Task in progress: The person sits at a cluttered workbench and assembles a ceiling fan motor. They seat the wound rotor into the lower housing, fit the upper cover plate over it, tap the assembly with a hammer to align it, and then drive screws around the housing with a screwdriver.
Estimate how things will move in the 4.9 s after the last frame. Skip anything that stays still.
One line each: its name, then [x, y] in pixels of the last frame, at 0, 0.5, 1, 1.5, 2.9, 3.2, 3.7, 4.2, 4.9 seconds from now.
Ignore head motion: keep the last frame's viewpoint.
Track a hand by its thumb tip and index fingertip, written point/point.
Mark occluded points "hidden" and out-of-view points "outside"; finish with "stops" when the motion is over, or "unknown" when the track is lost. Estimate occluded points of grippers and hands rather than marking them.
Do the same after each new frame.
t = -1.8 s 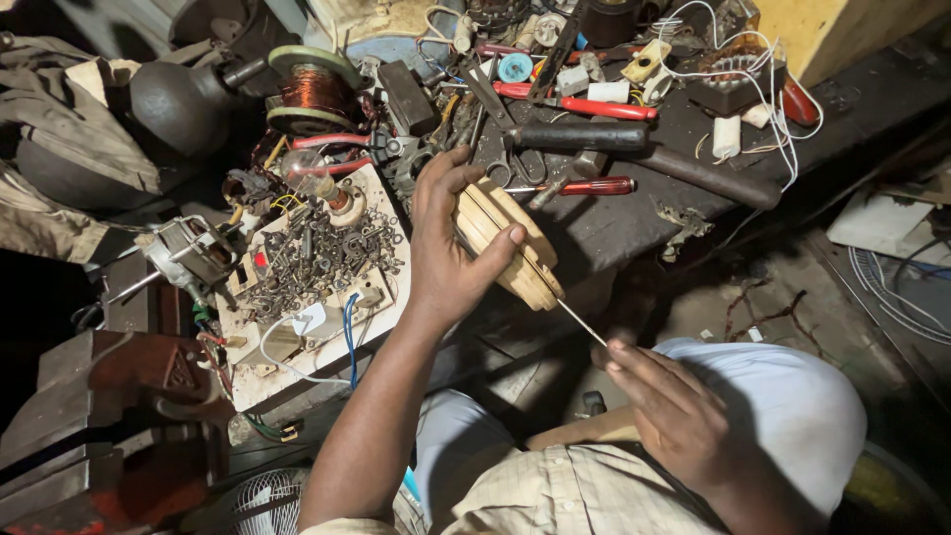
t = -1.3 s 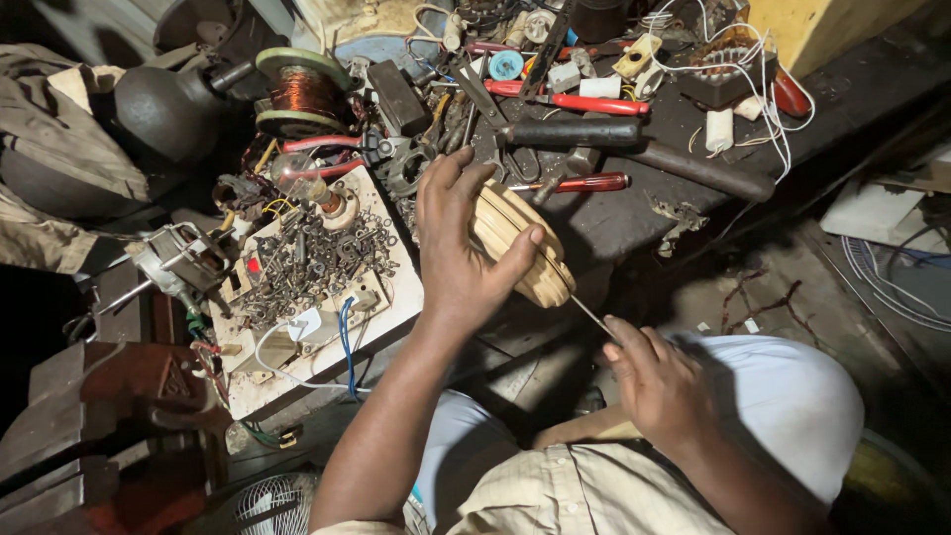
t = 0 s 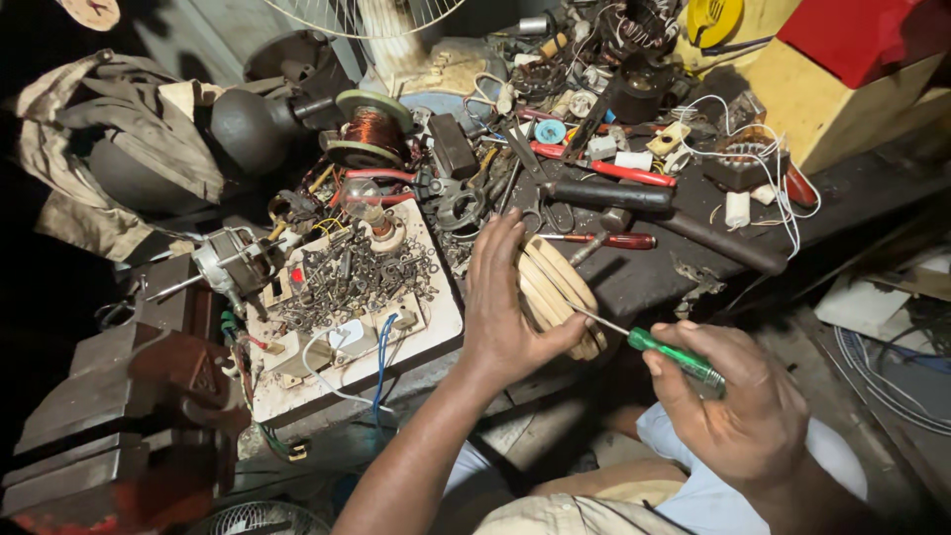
cream ceiling fan motor: [559, 294] [558, 293] [552, 292] [530, 287] [522, 286] [503, 268] [486, 269] stops
green-handled screwdriver: [642, 340] [624, 348] [630, 331] [570, 334] [627, 403] [603, 375] [577, 372] [549, 368] [577, 391]
left hand: [584, 317]/[517, 223] [586, 315]/[524, 227] [576, 317]/[522, 227] [539, 319]/[498, 227] [502, 287]/[476, 220] [465, 235]/[451, 193] [434, 232]/[438, 195] [424, 227]/[430, 195] [433, 235]/[435, 195]
right hand: [655, 357]/[696, 329] [610, 369]/[654, 316] [615, 355]/[609, 306] [575, 433]/[579, 365] [642, 430]/[637, 395] [617, 403]/[610, 371] [586, 401]/[582, 363] [556, 397]/[557, 357] [570, 399]/[573, 377]

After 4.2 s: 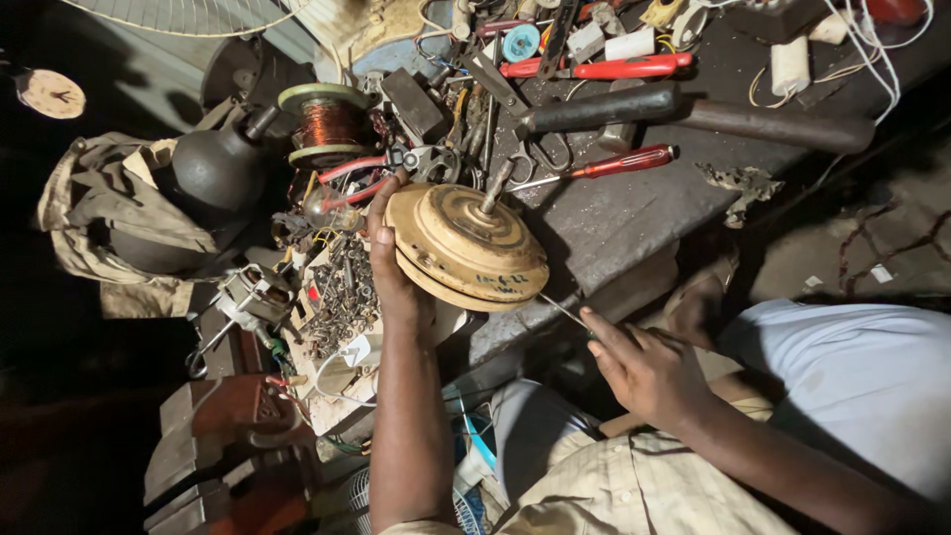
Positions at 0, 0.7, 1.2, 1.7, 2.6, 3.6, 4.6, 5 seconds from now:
green-handled screwdriver: [582, 324] [622, 340] [544, 230] [540, 231] [530, 237] [527, 233] [536, 239] [565, 283]
left hand: [382, 228]/[395, 179] [393, 235]/[399, 178] [402, 242]/[405, 179] [399, 236]/[399, 175] [391, 241]/[401, 180] [386, 245]/[401, 183] [386, 249]/[402, 184] [417, 258]/[415, 192]
right hand: [597, 354]/[588, 312] [615, 352]/[615, 325] [507, 254]/[535, 198] [501, 260]/[515, 221] [483, 267]/[515, 221] [501, 284]/[483, 198] [512, 303]/[501, 195] [573, 315]/[569, 298]

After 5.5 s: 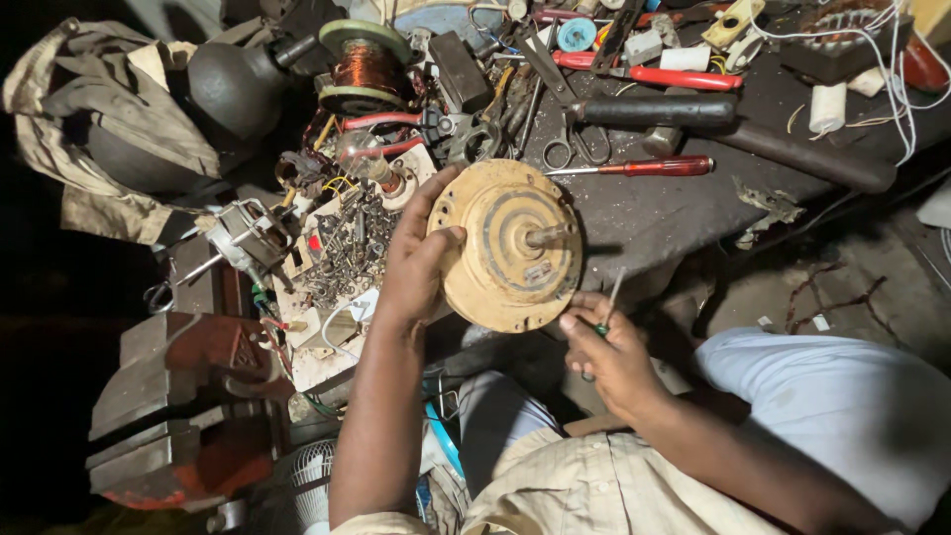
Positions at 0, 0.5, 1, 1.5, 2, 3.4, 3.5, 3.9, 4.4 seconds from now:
cream ceiling fan motor: [505, 245] [601, 258] [604, 244] [604, 241] [599, 238] stops
green-handled screwdriver: [603, 325] [717, 363] [729, 346] [734, 357] [813, 358] [660, 314] [663, 310] [665, 305] [723, 300]
left hand: [458, 237]/[456, 172] [528, 254]/[536, 188] [530, 244]/[530, 187] [534, 235]/[535, 187] [557, 302]/[545, 195] [557, 329]/[547, 196] stops
right hand: [571, 320]/[570, 301] [662, 364]/[670, 322] [671, 348]/[685, 296] [700, 384]/[706, 323] [800, 373]/[802, 329] [671, 339]/[683, 275] [672, 337]/[682, 271] [680, 322]/[686, 261] [717, 316]/[733, 252]

